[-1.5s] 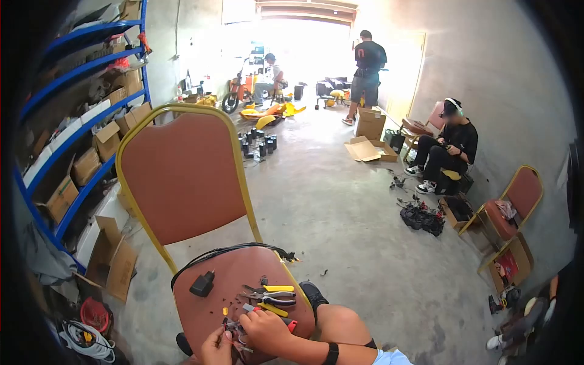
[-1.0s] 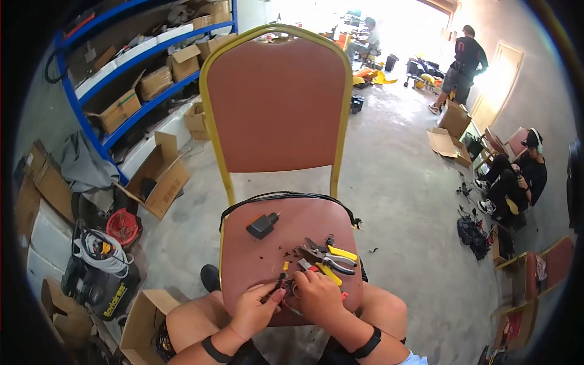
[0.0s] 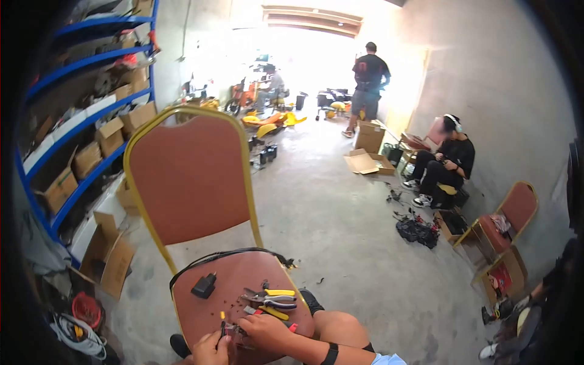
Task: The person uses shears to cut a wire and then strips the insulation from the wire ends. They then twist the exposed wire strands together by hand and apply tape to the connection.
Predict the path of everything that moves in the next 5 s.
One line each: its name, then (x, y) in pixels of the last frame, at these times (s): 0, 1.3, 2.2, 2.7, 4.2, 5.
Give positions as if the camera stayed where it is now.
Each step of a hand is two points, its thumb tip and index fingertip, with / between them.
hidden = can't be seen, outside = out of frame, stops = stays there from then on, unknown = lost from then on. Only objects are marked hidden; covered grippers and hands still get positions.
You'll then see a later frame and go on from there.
small metal scissors: (236, 332) (235, 332) (240, 336) (240, 333) (240, 332) (244, 321)
right hand: (244, 338)/(244, 327) (243, 339)/(238, 326) (247, 343)/(248, 333) (248, 339)/(242, 325) (243, 340)/(242, 327) (253, 325)/(238, 310)

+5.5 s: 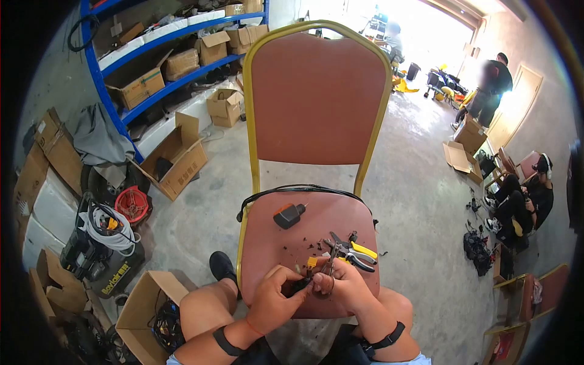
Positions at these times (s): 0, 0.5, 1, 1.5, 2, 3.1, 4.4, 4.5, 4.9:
black cable with yellow connector: (300, 284) (301, 285) (297, 283) (308, 283) (303, 291) (298, 278) (293, 276) (289, 271) (285, 266)
small metal scissors: (328, 267) (331, 266) (328, 266) (330, 272) (324, 281) (324, 276) (310, 279) (317, 276) (306, 288)
left hand: (308, 287)/(300, 280) (310, 292)/(300, 283) (309, 287)/(309, 283) (305, 278)/(310, 284) (301, 278)/(308, 286) (296, 280)/(301, 272) (291, 275)/(296, 267) (284, 271)/(288, 263) (280, 264)/(287, 257)
right hand: (316, 277)/(311, 263) (316, 273)/(315, 253) (314, 273)/(311, 258) (316, 273)/(318, 259) (312, 276)/(317, 268) (313, 288)/(309, 278) (316, 292)/(308, 284) (320, 288)/(313, 279) (313, 301)/(297, 296)

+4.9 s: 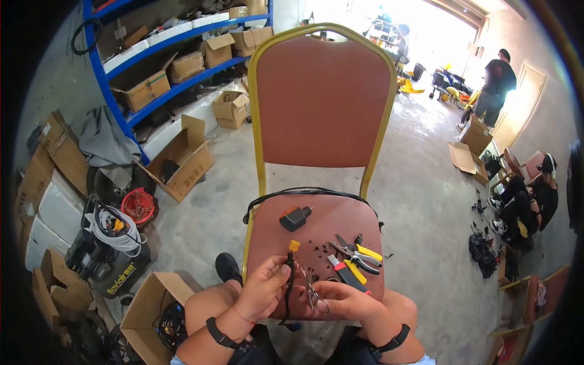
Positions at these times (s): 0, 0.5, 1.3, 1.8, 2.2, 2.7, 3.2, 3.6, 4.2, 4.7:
black cable with yellow connector: (290, 268) (296, 272) (301, 273) (298, 274) (302, 277) (305, 277) (306, 277) (308, 280) stops
left hand: (286, 266)/(292, 260) (293, 272)/(300, 265) (299, 276)/(307, 271) (297, 273)/(302, 268) (300, 277)/(302, 271) (305, 277)/(308, 272) (307, 281)/(308, 273) (309, 285)/(309, 276) (311, 287)/(313, 278) (311, 291)/(312, 280)
right hand: (317, 303)/(302, 298) (319, 297)/(304, 297) (316, 294)/(301, 292) (312, 294)/(301, 290) (316, 294)/(305, 294) (323, 290)/(311, 297) (328, 290)/(314, 296) (329, 297)/(315, 301) (328, 295)/(315, 297) (327, 299)/(320, 299)

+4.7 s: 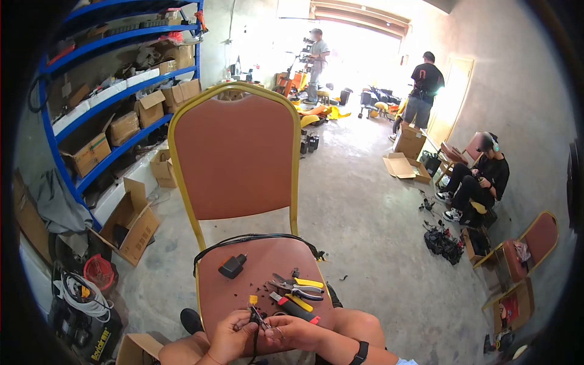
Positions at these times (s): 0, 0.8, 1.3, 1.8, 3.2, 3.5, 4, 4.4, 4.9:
black cable with yellow connector: (254, 319) (254, 316) (253, 313) (253, 312) (242, 335) (242, 333) (246, 333) stops
small metal scissors: (262, 322) (263, 320) (263, 320) (260, 323) (252, 340) (253, 339) (257, 338) stops
left hand: (255, 326)/(254, 317) (256, 323)/(256, 312) (254, 320)/(253, 312) (253, 318)/(250, 310) (228, 317)/(234, 311) (230, 317)/(236, 311) (235, 316)/(243, 310) (240, 320)/(247, 315) (239, 319)/(246, 314)
right hand: (267, 330)/(263, 331) (266, 324)/(259, 329) (266, 317)/(259, 327) (266, 319)/(252, 326) (259, 344)/(247, 349) (258, 343)/(249, 347) (259, 345)/(254, 349) stops

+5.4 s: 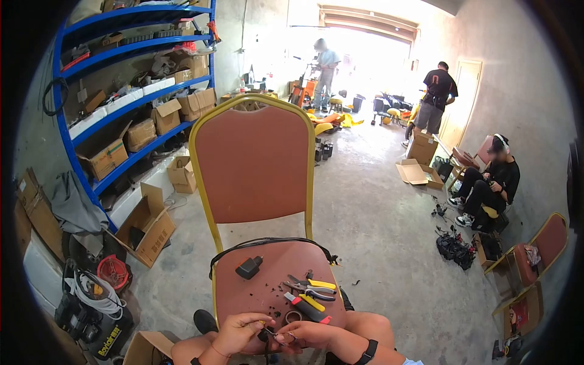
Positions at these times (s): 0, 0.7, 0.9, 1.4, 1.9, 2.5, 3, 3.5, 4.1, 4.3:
small metal scissors: (275, 335) (276, 338) (278, 340) (274, 343) (278, 344) (276, 345) hidden hidden (270, 346) (267, 343)
left hand: (263, 324)/(269, 320) (262, 329)/(271, 325) (266, 337)/(279, 330) (258, 334)/(270, 329) (266, 346)/(279, 336) (261, 344)/(274, 336) (271, 337)/(278, 335) (274, 344)/(280, 344) (258, 337)/(267, 335) (254, 327)/(258, 328)
right hand: (277, 337)/(275, 348) (277, 340)/(277, 351) (277, 341)/(278, 353) (276, 348)/(280, 354) (277, 349)/(276, 354) (276, 352)/(281, 356) (276, 351)/(273, 353) (276, 351)/(273, 353) (271, 355)/(266, 356) (271, 350)/(265, 352)

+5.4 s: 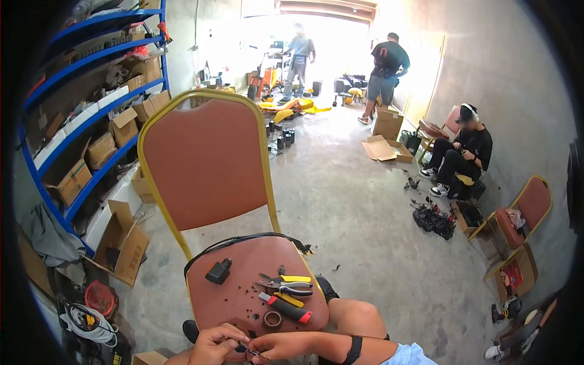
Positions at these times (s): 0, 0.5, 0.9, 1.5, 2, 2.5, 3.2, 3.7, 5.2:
black cable with yellow connector: (241, 349) (239, 349) (234, 340) (234, 332) (239, 334) stops
small metal scissors: (253, 352) (253, 351) (250, 345) (248, 337) (251, 337) (252, 340) (247, 337) (249, 340) (252, 342)
left hand: (238, 340)/(244, 340) (238, 343)/(240, 343) (220, 330)/(227, 327) (216, 319)/(223, 314) (226, 323)/(231, 319) (231, 325)/(237, 321) (225, 322)/(228, 316) (228, 324)/(232, 320) (224, 325)/(227, 322)
right hand: (254, 361)/(255, 360) (256, 358)/(255, 360) (255, 354)/(247, 355) (250, 345)/(247, 349) (252, 345)/(253, 350) (255, 348)/(263, 353) (257, 347)/(251, 351) (253, 350)/(257, 355) (257, 351)/(258, 355)

